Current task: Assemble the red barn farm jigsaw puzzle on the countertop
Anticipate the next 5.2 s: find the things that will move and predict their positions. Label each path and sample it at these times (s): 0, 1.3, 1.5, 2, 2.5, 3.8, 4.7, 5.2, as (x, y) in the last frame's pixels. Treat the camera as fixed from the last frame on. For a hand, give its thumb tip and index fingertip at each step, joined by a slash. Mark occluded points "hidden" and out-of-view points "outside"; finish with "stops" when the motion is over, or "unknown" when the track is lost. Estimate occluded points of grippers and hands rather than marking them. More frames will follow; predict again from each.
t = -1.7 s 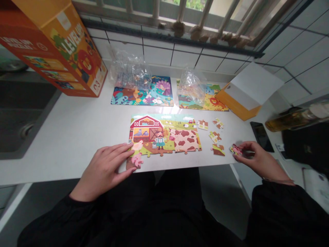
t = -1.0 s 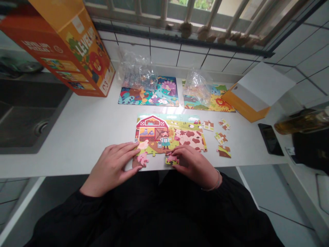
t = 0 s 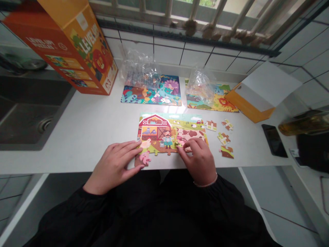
pink pig puzzle piece: (180, 143) (153, 159) (153, 158) (153, 158) (158, 160) hidden hidden hidden
brown and green puzzle piece: (227, 152) (227, 152) (227, 152) (227, 152) (226, 150) (165, 160) (169, 159) (169, 159)
left hand: (141, 165)/(144, 149) (141, 164)/(144, 150) (141, 164)/(144, 150) (143, 166)/(148, 154) (151, 165)/(156, 157) (153, 164)/(161, 159) (159, 165)/(162, 161) (159, 165)/(161, 161)
right hand: (179, 147)/(183, 150) (157, 164)/(155, 161) (156, 165)/(152, 161) (160, 167)/(154, 162) (226, 153)/(226, 148) (172, 164)/(168, 160) (187, 158)/(181, 152) (225, 144)/(226, 137)

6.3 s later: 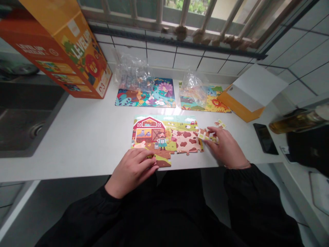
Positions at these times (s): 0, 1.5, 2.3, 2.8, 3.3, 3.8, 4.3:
green fence corner puzzle piece: (213, 139) (198, 142) (198, 142) (198, 142) (197, 142) (198, 155) (200, 158)
brown puzzle piece with white fence: (204, 135) (176, 161) stops
right hand: (205, 140)/(206, 129) (179, 166)/(172, 160) (177, 165)/(171, 161) (214, 136)/(212, 131) (199, 146)/(198, 137) (202, 159)/(198, 152) (206, 165)/(200, 160)

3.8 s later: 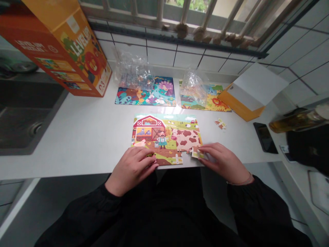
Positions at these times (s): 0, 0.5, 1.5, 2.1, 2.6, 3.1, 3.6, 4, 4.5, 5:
tabbed puzzle piece with white fence: (221, 124) (221, 124) (221, 124) (221, 121) (219, 134) (187, 157) (187, 157) (187, 156) (187, 156) (184, 156)
right hand: (201, 158)/(198, 150) (206, 163)/(199, 159) (203, 162)/(194, 153) (219, 124)/(221, 115) (220, 128)/(220, 130) (190, 155)/(193, 157) (193, 158)/(195, 160) (186, 166)/(182, 158) (189, 162)/(182, 159) (192, 163)/(186, 153)

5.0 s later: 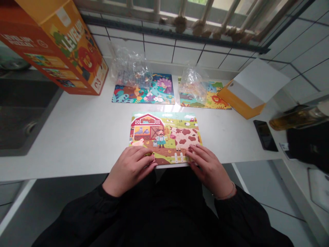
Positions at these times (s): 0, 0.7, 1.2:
left hand: (152, 164)/(154, 160) (146, 160)/(147, 157) (159, 142)/(160, 126)
right hand: (192, 162)/(185, 152) (183, 160)/(178, 153) (162, 146)/(161, 130)

